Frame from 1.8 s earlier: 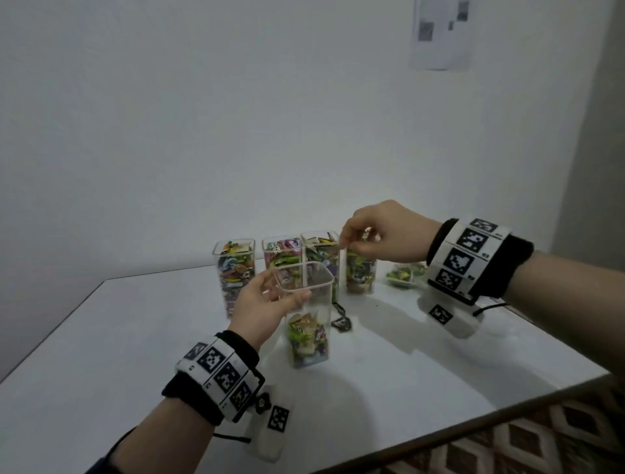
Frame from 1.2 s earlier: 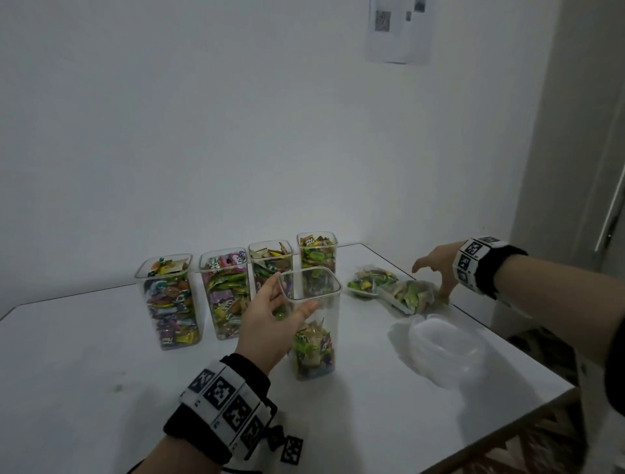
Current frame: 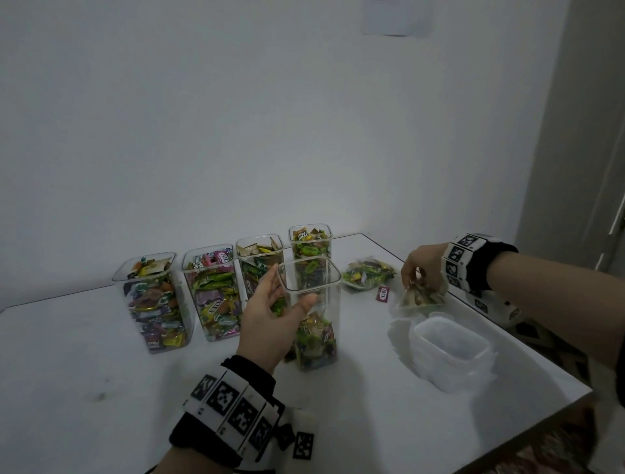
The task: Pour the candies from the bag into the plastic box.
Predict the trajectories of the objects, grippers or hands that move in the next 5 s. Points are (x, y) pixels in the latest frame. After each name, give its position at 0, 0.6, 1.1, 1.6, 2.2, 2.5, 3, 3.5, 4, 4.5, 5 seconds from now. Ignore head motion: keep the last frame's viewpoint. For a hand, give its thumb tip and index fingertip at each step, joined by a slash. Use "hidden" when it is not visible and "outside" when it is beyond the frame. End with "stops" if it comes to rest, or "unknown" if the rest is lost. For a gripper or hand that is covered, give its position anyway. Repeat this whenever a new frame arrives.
clear plastic box, partly filled with candies: (312, 315) (311, 314) (309, 314) (310, 314) (309, 315) (310, 315) (302, 316) (224, 354) (73, 371) (29, 373) (29, 373)
clear zip bag of candies: (419, 299) (410, 307) (410, 307) (410, 307) (410, 307) (411, 306) (365, 209) (260, 252) (168, 328) (188, 334) (198, 340)
small pink wrapped candy: (383, 293) (382, 293) (354, 273) (310, 242) hidden hidden hidden hidden hidden hidden hidden
left hand: (315, 296)/(277, 261) (314, 296)/(274, 259) (313, 298)/(275, 259) (315, 299)/(276, 259) (314, 302)/(280, 259) (315, 302)/(279, 259) (303, 302)/(268, 266) (222, 331)/(195, 287) (73, 357)/(47, 316) (44, 324)/(19, 271) (173, 337)/(172, 314)
right hand: (436, 285)/(408, 289) (394, 290)/(371, 292) (384, 291)/(382, 285) (308, 246)/(306, 240) (420, 275)/(392, 264) (441, 308)/(404, 292) (377, 217)/(372, 188) (261, 276)/(277, 243) (164, 346)/(175, 304) (187, 351)/(191, 309) (207, 360)/(191, 315)

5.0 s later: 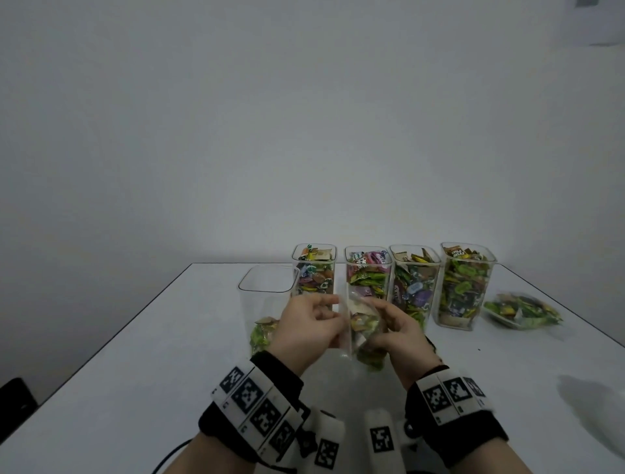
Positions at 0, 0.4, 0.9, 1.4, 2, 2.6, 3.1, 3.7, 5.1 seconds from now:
clear zip bag of candies: (364, 328) (356, 343) (354, 356) (357, 353) (356, 354) (356, 356) (354, 355) (357, 354) (360, 354)
left hand: (344, 319)/(341, 299) (346, 324)/(345, 312) (357, 329)/(350, 309) (355, 327)/(352, 307) (360, 334)/(368, 323) (358, 338)/(363, 326) (356, 333)/(363, 326) (336, 315)/(345, 312) (365, 340)/(364, 311)
right hand: (363, 349)/(356, 305) (376, 345)/(360, 286) (349, 343)/(345, 302) (362, 341)/(354, 298) (364, 343)/(356, 304) (366, 345)/(353, 304) (367, 341)/(351, 302) (383, 322)/(381, 297) (394, 308)/(388, 294)

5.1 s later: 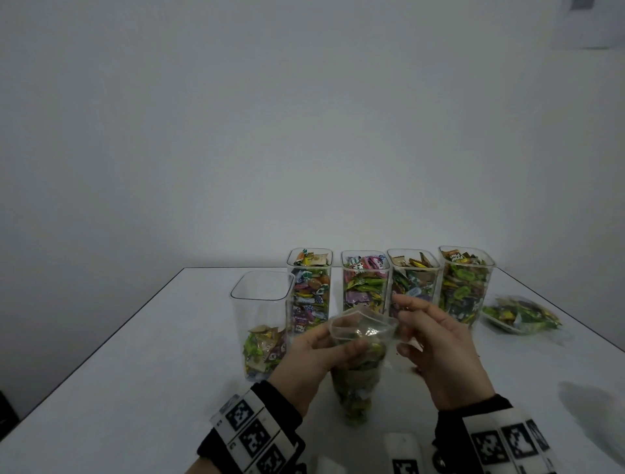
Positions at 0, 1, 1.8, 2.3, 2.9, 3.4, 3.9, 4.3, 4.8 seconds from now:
clear plastic box, partly filled with candies: (263, 326) (263, 326) (283, 331) (320, 337) (330, 342) stops
clear zip bag of candies: (359, 366) (377, 341) (384, 328) (377, 251) (368, 262) (371, 264) (366, 268) (373, 262) (365, 275)
left hand: (364, 351)/(362, 319) (249, 269)/(240, 251) (282, 315)/(282, 291) (332, 332)/(315, 300) (334, 341)/(328, 303) stops
right hand: (393, 316)/(387, 302) (370, 326)/(354, 332) (368, 322)/(361, 308) (357, 262)/(354, 237) (352, 283)/(355, 252) (367, 281)/(366, 270) (350, 289)/(350, 273) (353, 283)/(363, 266) (345, 298)/(356, 264)

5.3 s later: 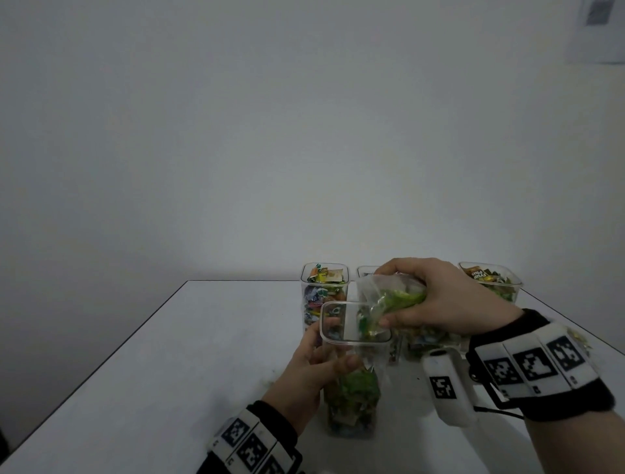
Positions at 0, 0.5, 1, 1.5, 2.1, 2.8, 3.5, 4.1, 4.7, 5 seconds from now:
right hand: (377, 325)/(371, 284) (380, 332)/(373, 276) (399, 347)/(375, 268) (390, 304)/(388, 270) (391, 295)/(385, 277) (392, 314)/(381, 276) (404, 313)/(377, 252) (400, 302)/(376, 275) (384, 296)/(373, 279) (391, 325)/(374, 262)

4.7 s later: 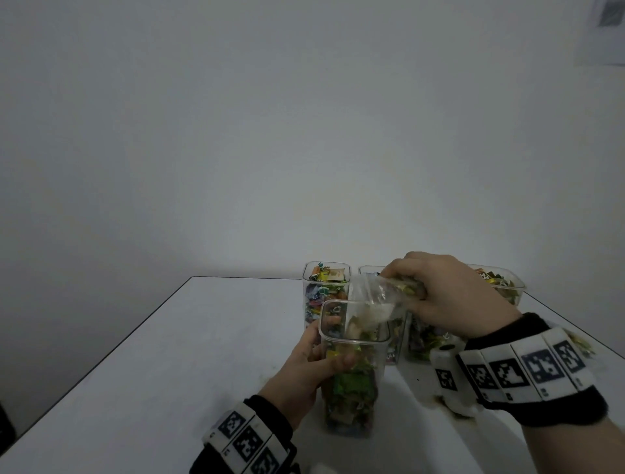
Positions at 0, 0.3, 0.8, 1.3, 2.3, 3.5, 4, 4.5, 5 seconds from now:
clear zip bag of candies: (384, 298) (393, 289) (385, 298) (383, 297) (373, 302) (385, 303) (381, 297) (381, 298) (379, 292)
right hand: (384, 296)/(374, 279) (390, 325)/(375, 261) (380, 312)/(377, 272) (374, 314)/(358, 260) (378, 310)/(359, 286) (390, 303)/(372, 289) (388, 315)/(371, 270) (394, 292)/(374, 283) (396, 315)/(377, 265)

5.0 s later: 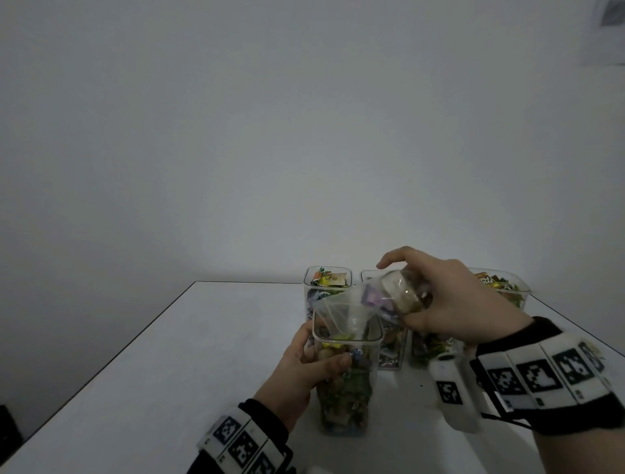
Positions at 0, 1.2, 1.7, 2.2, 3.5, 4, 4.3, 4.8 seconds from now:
clear zip bag of candies: (379, 297) (376, 289) (386, 290) (382, 291) (386, 293) (390, 289) stops
right hand: (397, 320)/(377, 270) (379, 302)/(381, 268) (394, 290)/(385, 264) (399, 280)/(392, 271) (395, 291)/(390, 269) (407, 285)/(398, 256) (403, 294)/(401, 265) (407, 291)/(391, 259)

